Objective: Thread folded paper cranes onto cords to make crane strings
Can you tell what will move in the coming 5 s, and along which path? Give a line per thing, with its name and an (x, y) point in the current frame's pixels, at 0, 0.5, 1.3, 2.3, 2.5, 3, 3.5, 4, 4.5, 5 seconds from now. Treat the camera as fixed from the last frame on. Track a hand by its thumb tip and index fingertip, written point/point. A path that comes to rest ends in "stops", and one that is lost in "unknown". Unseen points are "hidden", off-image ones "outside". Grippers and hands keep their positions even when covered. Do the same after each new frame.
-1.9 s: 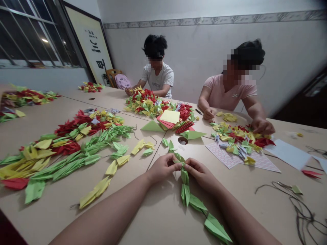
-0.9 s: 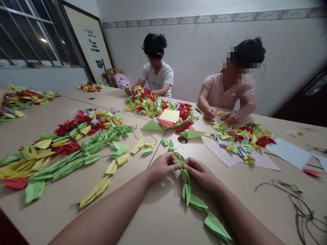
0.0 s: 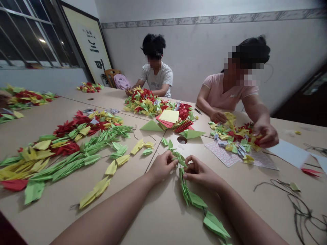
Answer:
left hand: (178, 161)/(173, 163) (175, 159)/(172, 161) (183, 177)/(178, 176) (178, 173)/(175, 174) (177, 173)/(175, 175) (180, 167)/(178, 170) (182, 166)/(179, 171) (183, 169)/(175, 173) stops
right hand: (184, 175)/(187, 166) (184, 175)/(184, 170) (182, 176)/(183, 170) (182, 179)/(182, 168) (184, 173)/(182, 168) (185, 165)/(188, 170) (186, 167)/(191, 171) (184, 171)/(190, 173) (185, 169)/(193, 173) (185, 170)/(193, 173)

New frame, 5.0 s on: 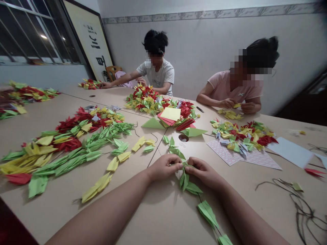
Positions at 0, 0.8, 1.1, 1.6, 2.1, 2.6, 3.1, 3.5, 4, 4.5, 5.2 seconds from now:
left hand: (184, 165)/(177, 170) (184, 170)/(180, 171) (181, 165)/(175, 167) (179, 160)/(173, 164) (179, 160)/(174, 164) (179, 159)/(173, 164) (179, 158)/(175, 163) (177, 156)/(174, 161) (177, 158)/(174, 162) (190, 177)/(181, 168) (166, 155)/(168, 166)
right hand: (186, 167)/(194, 171) (186, 171)/(195, 172) (188, 162)/(193, 164) (182, 184)/(191, 181) (181, 180)/(186, 176) (186, 173)/(189, 178) (186, 175)/(190, 183) (190, 174)/(195, 182) (194, 167)/(198, 177) (189, 168)/(194, 178) (189, 166)/(193, 175)

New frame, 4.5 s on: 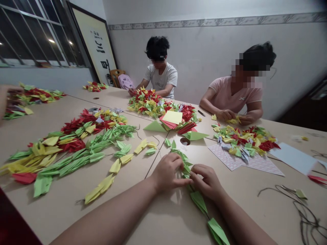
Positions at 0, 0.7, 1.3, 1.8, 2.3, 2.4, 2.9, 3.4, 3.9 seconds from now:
left hand: (192, 181)/(183, 171) (169, 158)/(171, 169) (169, 160)/(178, 146) (163, 153)/(172, 139) (163, 153)/(172, 139) (163, 152)/(172, 139) (163, 152)/(173, 141) stops

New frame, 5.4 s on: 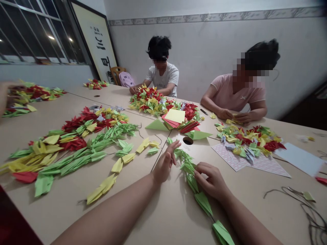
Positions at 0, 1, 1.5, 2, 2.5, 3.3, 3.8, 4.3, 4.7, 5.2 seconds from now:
left hand: (167, 152)/(179, 142) (167, 152)/(178, 142) (167, 152)/(178, 141) (169, 153)/(179, 141) (170, 152)/(180, 142) (194, 177)/(184, 174) (185, 167)/(182, 173) stops
right hand: (195, 171)/(199, 180) (195, 171)/(201, 181) (194, 171)/(200, 181) (195, 171)/(200, 181) (195, 171)/(200, 181) (193, 173)/(197, 183) (212, 161)/(208, 183) (223, 156)/(194, 150) (226, 154)/(199, 146) (207, 158)/(202, 169)

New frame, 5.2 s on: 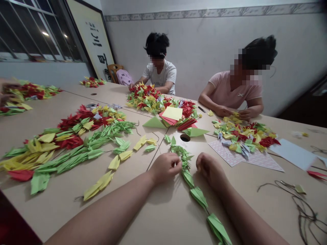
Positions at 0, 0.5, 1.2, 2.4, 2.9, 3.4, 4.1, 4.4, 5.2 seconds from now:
left hand: (181, 163)/(176, 170) (184, 164)/(182, 171) (182, 163)/(180, 169) (186, 166)/(177, 164) (186, 167)/(177, 165) (187, 169)/(179, 168) (187, 166)/(181, 169) (187, 165)/(180, 169) (186, 161)/(179, 163)
right hand: (203, 154)/(197, 165) (187, 167)/(195, 174) (188, 165)/(193, 170) (188, 165)/(192, 166) (189, 167)/(195, 167) (189, 169)/(195, 168) (189, 165)/(192, 165) (190, 163)/(192, 163) (189, 163)/(191, 168)

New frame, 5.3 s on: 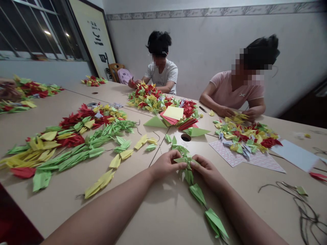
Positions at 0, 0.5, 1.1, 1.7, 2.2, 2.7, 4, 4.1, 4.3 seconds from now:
left hand: (187, 165)/(181, 162) (188, 166)/(178, 163) (188, 167)/(180, 166) (187, 166)/(182, 170) (187, 163)/(178, 167) (187, 162)/(179, 167) (181, 158)/(177, 163) stops
right hand: (191, 162)/(193, 167) (189, 166)/(189, 168) (190, 168)/(191, 169) (189, 165)/(192, 172) (189, 164)/(192, 171) (189, 163)/(191, 171) (194, 174)/(196, 173) (195, 174)/(194, 172) (194, 175)/(192, 173)

